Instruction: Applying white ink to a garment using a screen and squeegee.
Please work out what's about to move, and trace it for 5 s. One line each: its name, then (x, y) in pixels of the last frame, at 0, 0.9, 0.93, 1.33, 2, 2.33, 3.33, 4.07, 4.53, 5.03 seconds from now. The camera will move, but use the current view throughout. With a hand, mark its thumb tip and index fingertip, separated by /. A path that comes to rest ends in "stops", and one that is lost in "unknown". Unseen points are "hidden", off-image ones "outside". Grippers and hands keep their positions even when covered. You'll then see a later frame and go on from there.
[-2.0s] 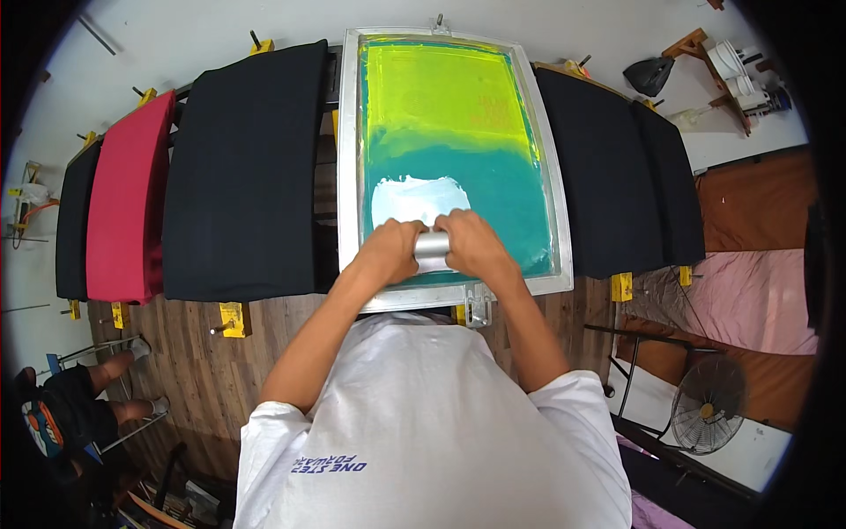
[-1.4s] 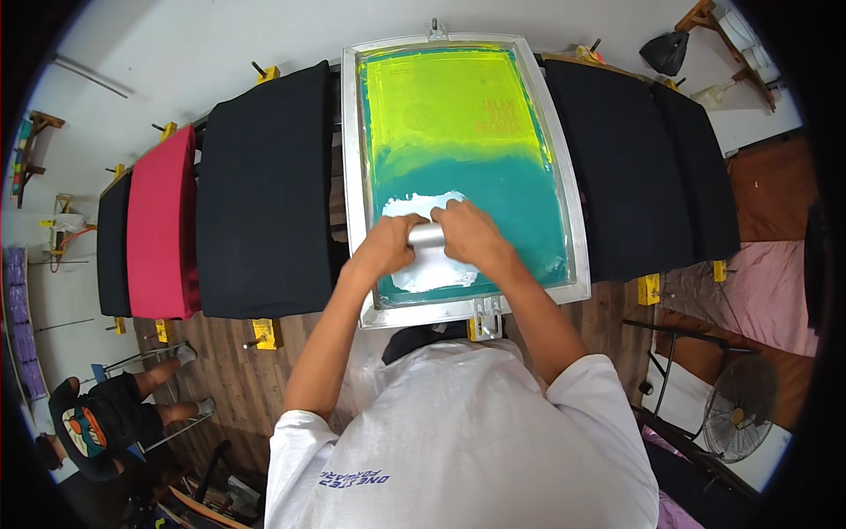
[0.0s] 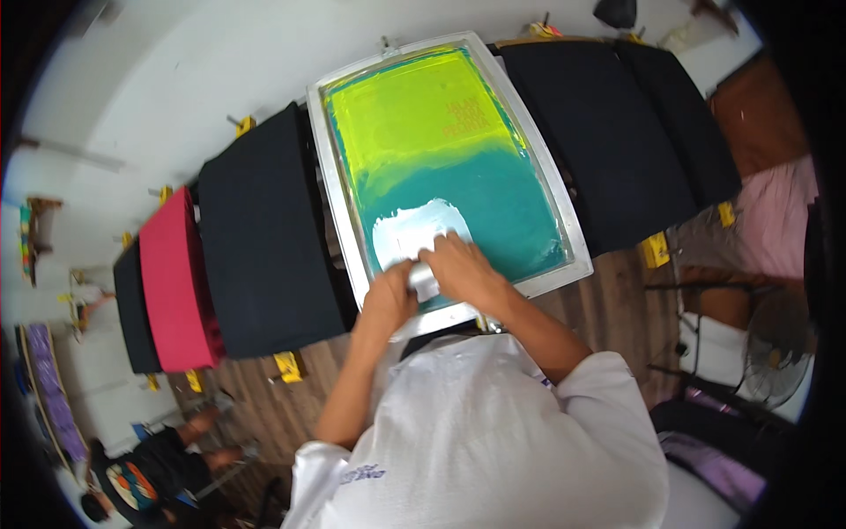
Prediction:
metal-handled squeegee: (423, 276) (426, 235) (426, 232) (440, 284) (423, 241) (436, 291) (429, 247) (426, 261) (429, 269) (433, 280)
left hand: (408, 291)/(414, 260) (404, 250)/(414, 231) (405, 249)/(415, 231) (419, 311)/(429, 277) (405, 261)/(416, 235) (415, 320)/(429, 282) (412, 275)/(419, 240) (413, 292)/(419, 255) (411, 302)/(422, 266) (417, 313)/(426, 275)
right hand: (444, 269)/(426, 258) (452, 239)/(430, 226) (452, 237)/(430, 224) (470, 299)/(443, 274) (449, 242)/(428, 227) (462, 299)/(441, 285) (451, 256)/(430, 241) (448, 270)/(428, 252) (444, 279)/(434, 266) (449, 290)/(436, 273)

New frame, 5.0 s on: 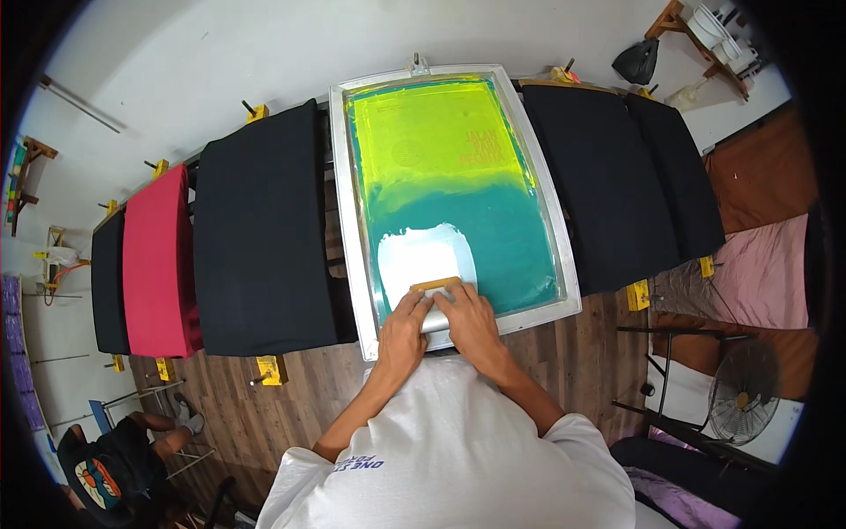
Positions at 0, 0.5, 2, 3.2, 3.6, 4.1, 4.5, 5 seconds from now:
metal-handled squeegee: (435, 303) (438, 318) (443, 327) (429, 284) (424, 299) (437, 284) (447, 306) (430, 270)
left hand: (416, 333)/(429, 297) (417, 343)/(432, 310) (418, 341)/(435, 309) (399, 306)/(424, 279) (398, 319)/(418, 288) (419, 299)/(428, 276) (423, 323)/(434, 295) (409, 288)/(419, 263)
right hand: (450, 314)/(439, 296) (458, 326)/(443, 310) (467, 324)/(445, 308) (442, 304)/(437, 283) (444, 306)/(431, 290) (465, 291)/(444, 270) (471, 309)/(444, 291) (450, 273)/(433, 259)

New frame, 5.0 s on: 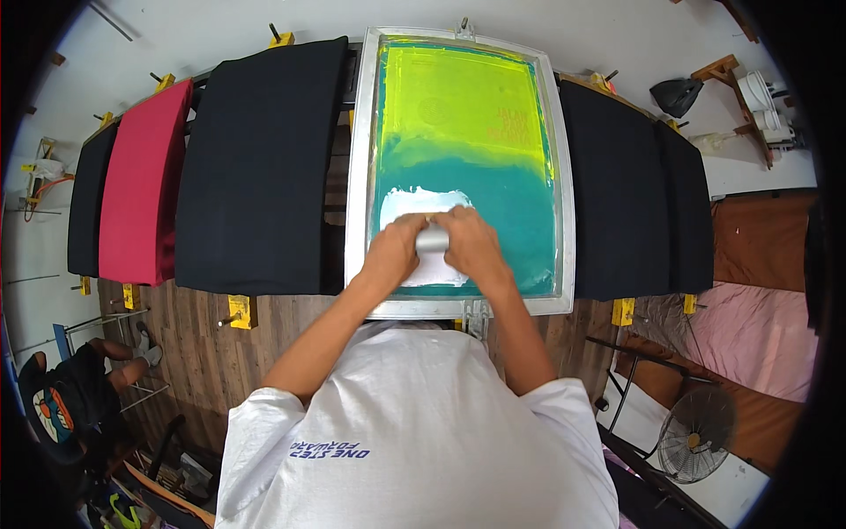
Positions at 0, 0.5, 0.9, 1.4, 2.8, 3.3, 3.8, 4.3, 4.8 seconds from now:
metal-handled squeegee: (432, 235) (437, 274) (435, 229) (433, 298) (432, 240) (431, 253) (434, 259) (433, 275) (434, 283)
left hand: (407, 249)/(423, 225) (410, 282)/(429, 260) (412, 237)/(427, 218) (409, 316)/(426, 286) (405, 264)/(424, 230) (405, 274)/(423, 240) (407, 288)/(423, 248) (408, 297)/(424, 257) (409, 305)/(425, 266)
right hand: (452, 243)/(437, 224) (462, 280)/(439, 258) (458, 235)/(440, 214) (460, 314)/(440, 286) (453, 260)/(435, 233) (452, 270)/(435, 244) (453, 279)/(434, 251) (455, 292)/(435, 264) (456, 300)/(436, 271)

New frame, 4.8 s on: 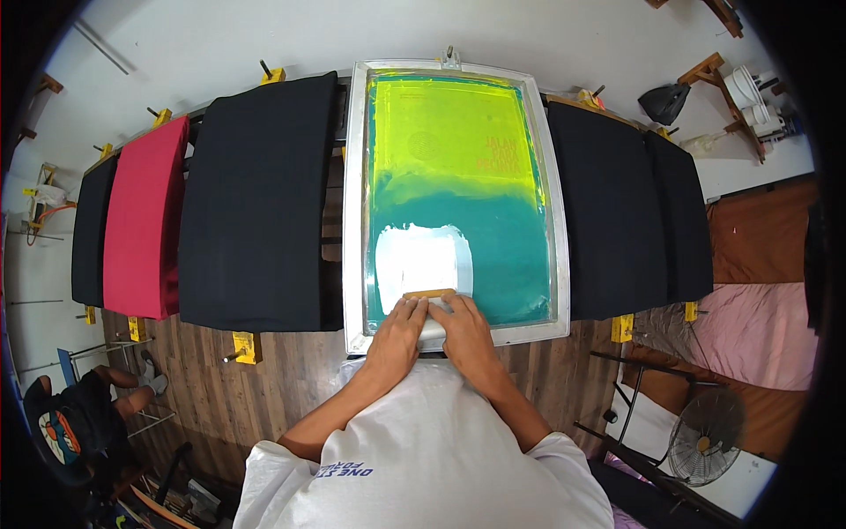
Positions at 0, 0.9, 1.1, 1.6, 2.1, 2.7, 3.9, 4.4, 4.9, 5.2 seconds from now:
metal-handled squeegee: (431, 315) (433, 327) (429, 272) (429, 282) (432, 292) (431, 330) (431, 272) (436, 277) (437, 306) (437, 291)
left hand: (408, 337)/(421, 299) (408, 348)/(425, 311) (400, 288)/(420, 254) (404, 292)/(424, 265) (407, 305)/(421, 287) (404, 343)/(424, 310) (404, 287)/(422, 261) (411, 290)/(424, 274) (414, 321)/(428, 297) (410, 304)/(425, 286)
right hand: (453, 330)/(432, 304) (456, 340)/(435, 315) (454, 278)/(430, 259) (451, 290)/(434, 268) (453, 300)/(434, 280) (455, 338)/(434, 312) (452, 286)/(435, 262) (456, 284)/(437, 265) (456, 318)/(441, 292) (456, 299)/(440, 281)

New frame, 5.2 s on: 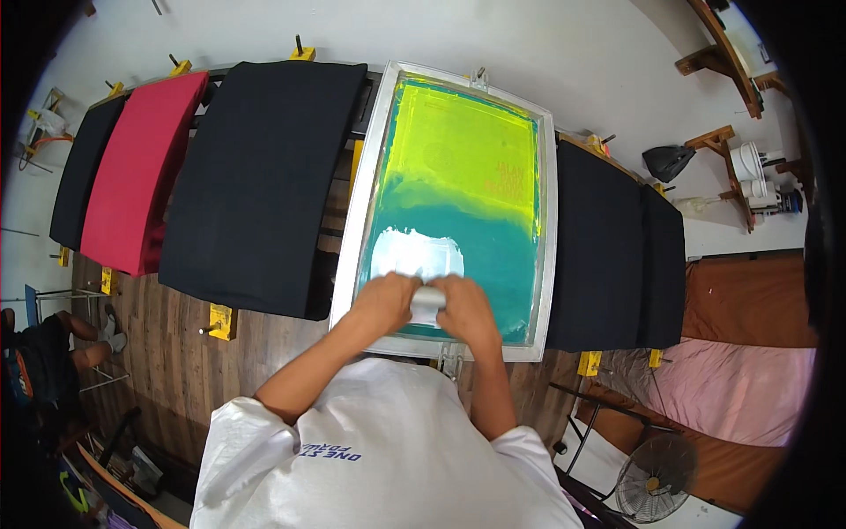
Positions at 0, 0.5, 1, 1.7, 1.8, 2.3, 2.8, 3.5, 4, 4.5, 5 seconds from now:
metal-handled squeegee: (427, 298) (419, 319) (424, 265) (413, 326) (414, 328) (421, 323) (419, 322) (413, 319) stops
left hand: (399, 306)/(416, 290) (394, 328)/(412, 307) (403, 271)/(419, 256) (390, 338)/(409, 315) (392, 339)/(410, 318) (404, 338)/(409, 315) (397, 336)/(406, 312) (399, 329)/(404, 308) stops
right hand: (444, 308)/(431, 288) (437, 331)/(427, 306) (441, 273)/(432, 256) (431, 341)/(424, 315) (431, 345)/(424, 317) (461, 366)/(475, 365) (453, 362)/(440, 372) stops

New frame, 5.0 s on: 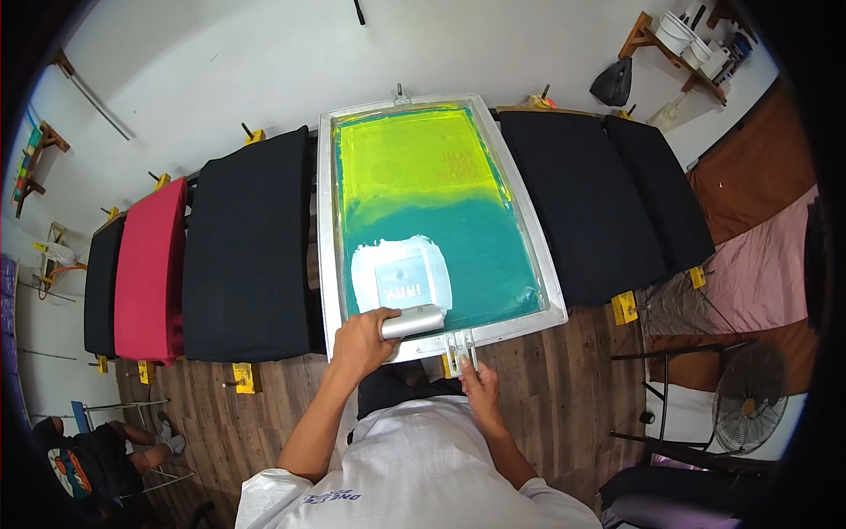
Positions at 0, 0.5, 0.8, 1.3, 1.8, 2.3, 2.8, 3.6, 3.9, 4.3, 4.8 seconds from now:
metal-handled squeegee: (407, 321) (407, 321) (407, 320) (408, 319) (409, 322) (412, 328) (418, 328) (406, 274) (413, 319) (410, 280) (420, 311)
left hand: (397, 335)/(395, 315) (397, 335)/(396, 315) (393, 336)/(396, 314) (398, 333)/(398, 314) (396, 340)/(398, 315) (392, 347)/(399, 319) (397, 349)/(403, 321) (391, 289)/(400, 273) (395, 340)/(405, 310) (390, 295)/(400, 273) (398, 319)/(408, 307)
right hand: (464, 359)/(459, 377) (465, 358)/(459, 376) (464, 358)/(460, 376) (466, 360)/(461, 378) (467, 360)/(461, 378) (466, 361)/(462, 379) (452, 370)/(466, 338) (431, 282)/(421, 272) (440, 333)/(424, 311) (433, 283)/(423, 271) (443, 311)/(430, 299)

